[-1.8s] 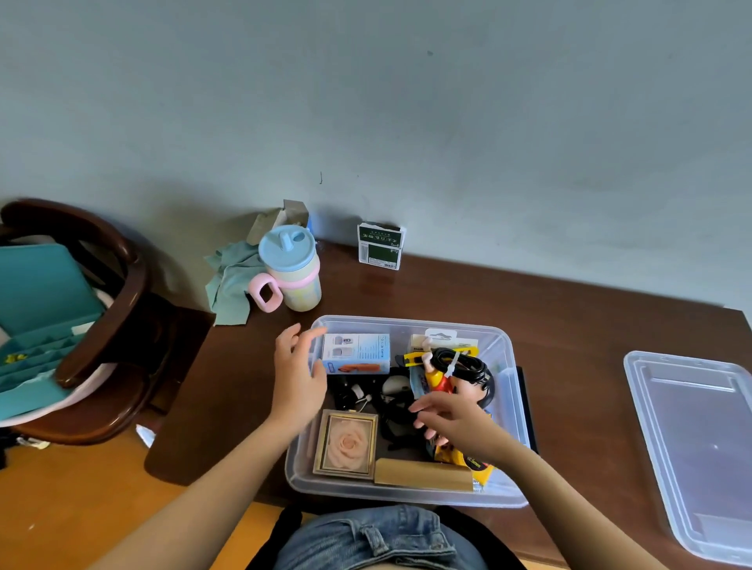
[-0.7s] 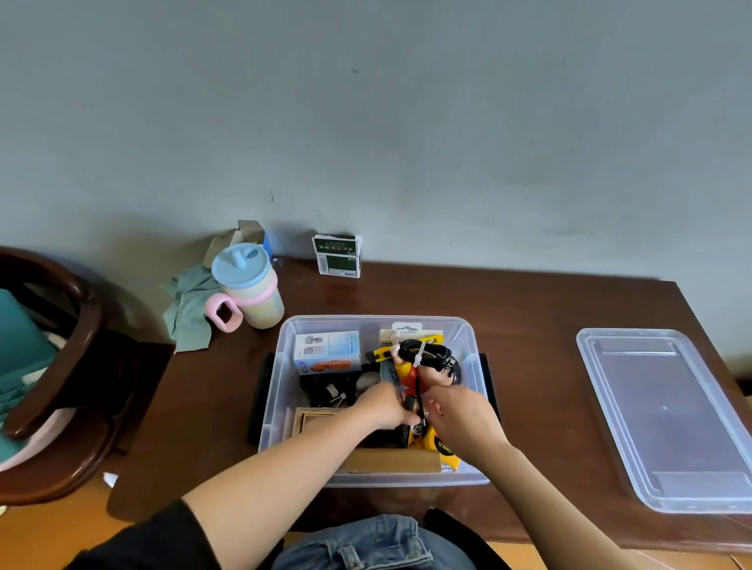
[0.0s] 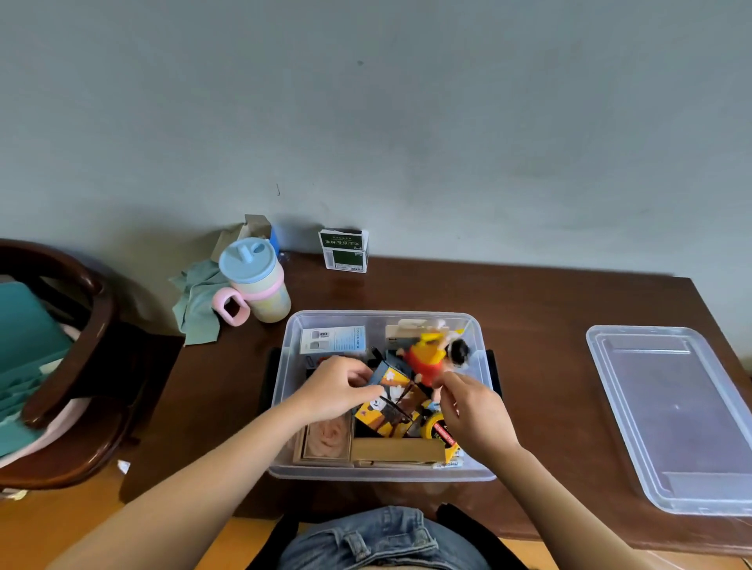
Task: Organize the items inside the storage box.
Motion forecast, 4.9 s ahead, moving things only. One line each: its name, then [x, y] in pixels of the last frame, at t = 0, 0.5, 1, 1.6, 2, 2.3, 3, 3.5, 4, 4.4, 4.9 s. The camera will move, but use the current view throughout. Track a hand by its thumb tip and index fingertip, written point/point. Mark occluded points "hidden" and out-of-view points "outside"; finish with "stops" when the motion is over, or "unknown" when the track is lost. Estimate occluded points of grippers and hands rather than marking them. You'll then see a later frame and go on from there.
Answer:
orange panda-print box: [390, 400] [371, 387] [339, 388] [315, 436] [316, 435] [318, 422] stops
cartoon boy figurine in red shirt: [430, 358] [423, 365] [423, 365] [423, 365] [423, 365] [423, 365] [423, 365] [426, 373] [427, 373] [420, 371] [426, 350]
light blue and white carton: [334, 343] [334, 343] [334, 343] [334, 343] [334, 343] [338, 344] [346, 335] [377, 365] [412, 423] [395, 411] [395, 411]
left hand: [383, 389]/[381, 387] [365, 355]/[376, 362] [331, 359]/[342, 350] [334, 395]/[334, 399] [342, 400]/[338, 406] [335, 345]/[339, 335] [345, 350]/[338, 322] [370, 363]/[375, 339] [404, 425]/[422, 410] [321, 349]/[333, 348] [295, 351]/[291, 312]
right hand: [446, 388]/[441, 391] [398, 381]/[390, 353] [364, 391]/[363, 353] [344, 407]/[347, 381] [382, 401]/[370, 401] [391, 396]/[378, 396] [438, 349]/[436, 327] [415, 369]/[417, 341] [425, 358]/[425, 345] [426, 364]/[407, 353] [343, 367]/[336, 344]

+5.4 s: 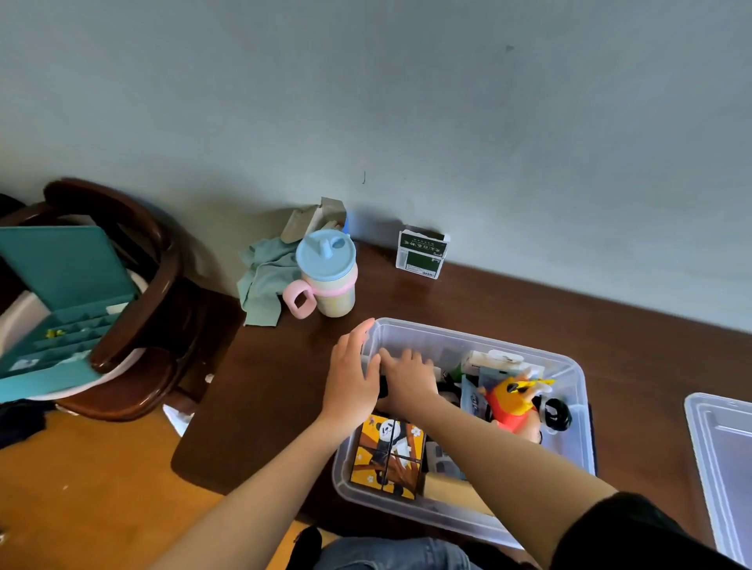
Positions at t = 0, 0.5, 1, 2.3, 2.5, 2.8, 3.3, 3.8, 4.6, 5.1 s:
small grey handheld fan: [399, 377] [403, 384] [475, 361] [555, 499] [565, 518] stops
bundle of black cords with white device: [436, 436] [436, 436] [436, 436] [436, 436] [425, 419] [420, 417] [439, 414] [446, 416] [540, 454] [515, 462]
left hand: [375, 352]/[373, 317] [377, 352]/[375, 316] [375, 352]/[374, 318] [373, 358]/[383, 334] [373, 355]/[383, 336] [374, 356]/[384, 336] [407, 382]/[412, 381] [408, 480]/[401, 419] [431, 468]/[413, 422] [446, 404]/[453, 387]
right hand: [374, 400]/[381, 356] [390, 398]/[386, 358] [455, 347]/[472, 316] [426, 390]/[406, 376] [439, 415]/[405, 384] [424, 413]/[400, 388] [430, 433]/[409, 386] [452, 422]/[427, 389] [576, 480]/[537, 438] [556, 496]/[528, 448]

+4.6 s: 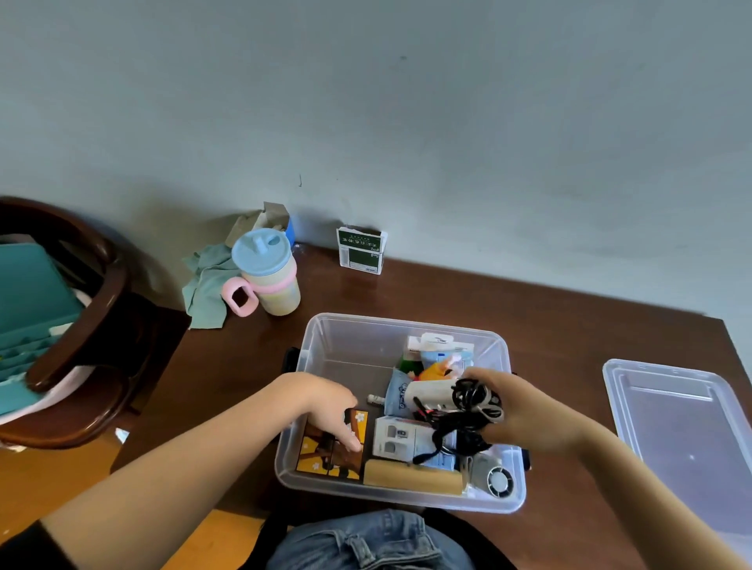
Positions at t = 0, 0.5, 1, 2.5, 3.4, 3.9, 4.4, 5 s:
bundle of black cords with white device: [452, 411] [444, 430] [425, 429] stops
blue wet wipe packet: [397, 393] [397, 393] [398, 375] [342, 376] [343, 379] stops
blue wet wipe packet with yellow detail: [447, 357] [447, 357] [447, 357] [447, 357] [447, 357] [444, 359] [442, 344] [348, 339]
left hand: [365, 441]/[354, 405] [381, 383]/[390, 369] [386, 376]/[388, 384] [315, 355]/[331, 335] [317, 353]/[328, 336] [314, 353]/[329, 342] [322, 355]/[332, 339] [343, 338]/[355, 331]
right hand: [483, 431]/[449, 398] [471, 450]/[448, 412] [471, 362]/[462, 363] [370, 386]/[371, 381] [371, 381]/[368, 370] [464, 359]/[454, 344] [461, 339]/[464, 342] [384, 362]/[384, 363]

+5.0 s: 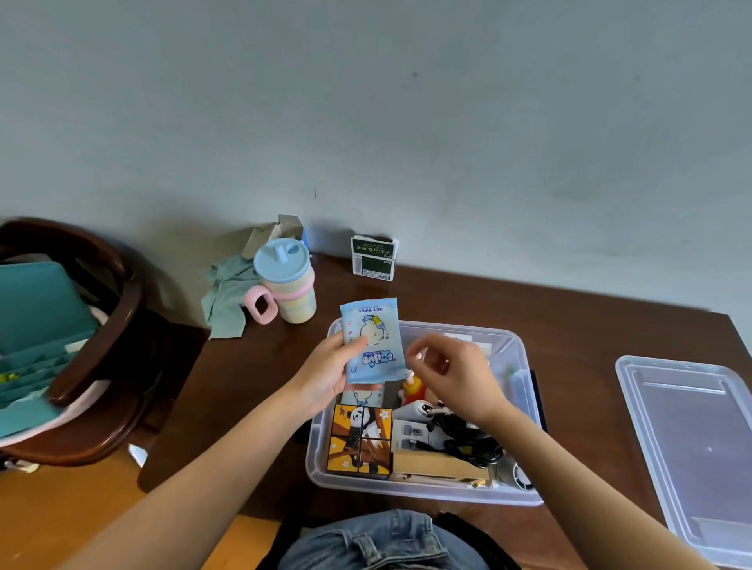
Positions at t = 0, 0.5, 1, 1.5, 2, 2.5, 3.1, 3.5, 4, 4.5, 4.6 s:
cartoon boy figurine in red shirt: [415, 387] [415, 387] [415, 387] [415, 387] [415, 387] [415, 387] [409, 385] [425, 382] [427, 344] [416, 358] [411, 358]
blue wet wipe packet with yellow detail: [372, 340] [371, 314] [376, 299] [354, 370] [353, 369] [353, 363] [371, 388] stops
left hand: [368, 339]/[378, 332] [359, 334]/[357, 325] [343, 318]/[346, 321] [334, 336]/[336, 320] [329, 336]/[332, 319] [330, 336]/[332, 321] [333, 336]/[335, 321] [337, 339]/[334, 318] [376, 309]/[405, 346] [397, 357]/[399, 372] [391, 357]/[373, 381]
right hand: [409, 360]/[409, 361] [403, 320]/[401, 324] [397, 316]/[401, 313] [378, 382]/[381, 373] [373, 394]/[391, 362] [362, 388]/[365, 387] [404, 369]/[406, 364] [435, 370]/[430, 371] [444, 344]/[444, 348] [415, 379]/[415, 384] [450, 337]/[448, 338]

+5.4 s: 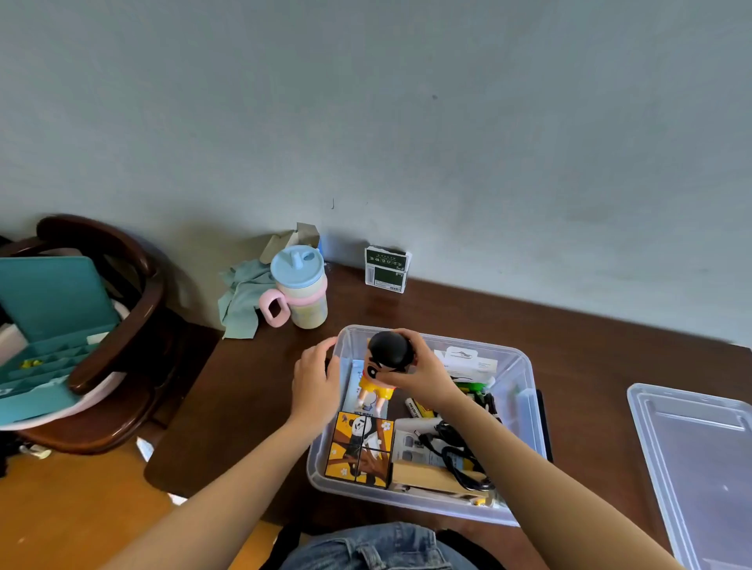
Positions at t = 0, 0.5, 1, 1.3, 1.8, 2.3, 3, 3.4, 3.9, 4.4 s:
cartoon boy figurine in red shirt: [383, 367] [368, 369] [369, 368] [371, 371] [367, 372] [367, 371] [369, 371] stops
bundle of black cords with white device: [455, 449] [455, 449] [455, 449] [455, 449] [455, 449] [455, 449] [455, 449] [492, 442] [476, 435] [452, 418]
white AA battery: [412, 408] hidden hidden hidden hidden [409, 406] [419, 385] [505, 375] [519, 388] [526, 387]
left hand: [333, 355]/[337, 337] [333, 357]/[336, 339] [349, 368]/[364, 342] [364, 373]/[370, 348] [377, 379]/[366, 353] [366, 384]/[376, 378] [364, 381]/[374, 371] [488, 448]/[482, 423] [477, 443]/[498, 423] [431, 388]/[434, 381]
right hand: [374, 378]/[386, 336] [359, 382]/[373, 345] [365, 381]/[381, 355] [385, 359]/[377, 364] [384, 369]/[382, 378] [421, 404]/[423, 412] [413, 387]/[418, 394] [497, 376]/[496, 380] [509, 389]/[505, 394] [514, 383]/[505, 389]

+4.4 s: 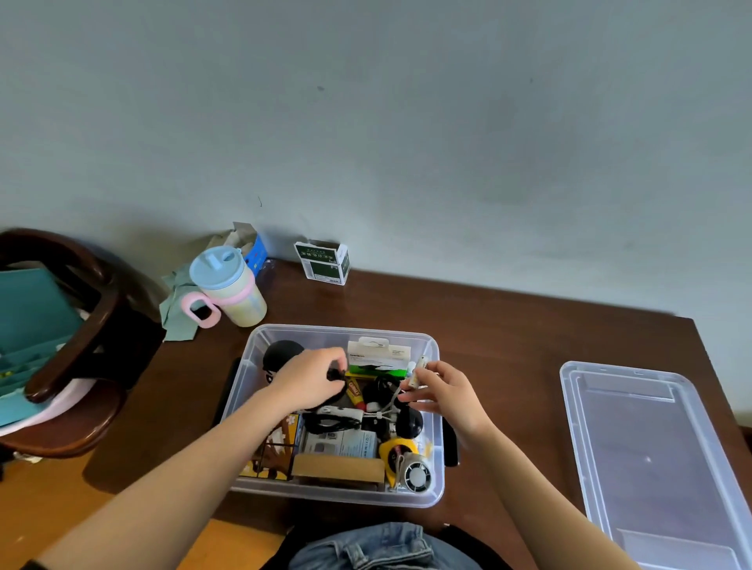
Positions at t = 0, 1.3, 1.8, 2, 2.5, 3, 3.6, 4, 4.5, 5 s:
small grey handheld fan: [412, 471] [380, 430] [319, 382] [318, 379] [315, 369] stops
white AA battery: [417, 374] [419, 370] [408, 373] [410, 372] [411, 376] [412, 373] [408, 372] [408, 374] [407, 376] [403, 379]
yellow tape measure: [396, 455] [396, 455] [396, 455] [396, 455] [396, 455] [396, 455] [396, 455] [396, 455] [401, 461] [352, 391]
coiled black cable with white tie: [380, 391] [380, 391] [380, 391] [380, 387] [382, 376] [383, 365] [348, 344] [337, 361] stops
round black object: [409, 422] [409, 422] [409, 422] [409, 422] [408, 418] [377, 384] [348, 379] stops
left hand: [344, 379]/[346, 372] [378, 416]/[377, 414] [320, 380]/[330, 369] [381, 388]/[387, 378] [417, 420]/[417, 384] [397, 401]/[391, 376] [355, 386]/[357, 363] [367, 416]/[371, 416] [398, 458]/[396, 431] [353, 388]/[340, 393]
right hand: [416, 371]/[409, 377] [416, 366]/[409, 374] [405, 370]/[403, 378] [406, 368]/[404, 376] [406, 371]/[405, 380] [407, 369]/[406, 378] [404, 369]/[406, 378] [405, 370]/[405, 378] [404, 371]/[404, 380] [399, 383]/[401, 383]

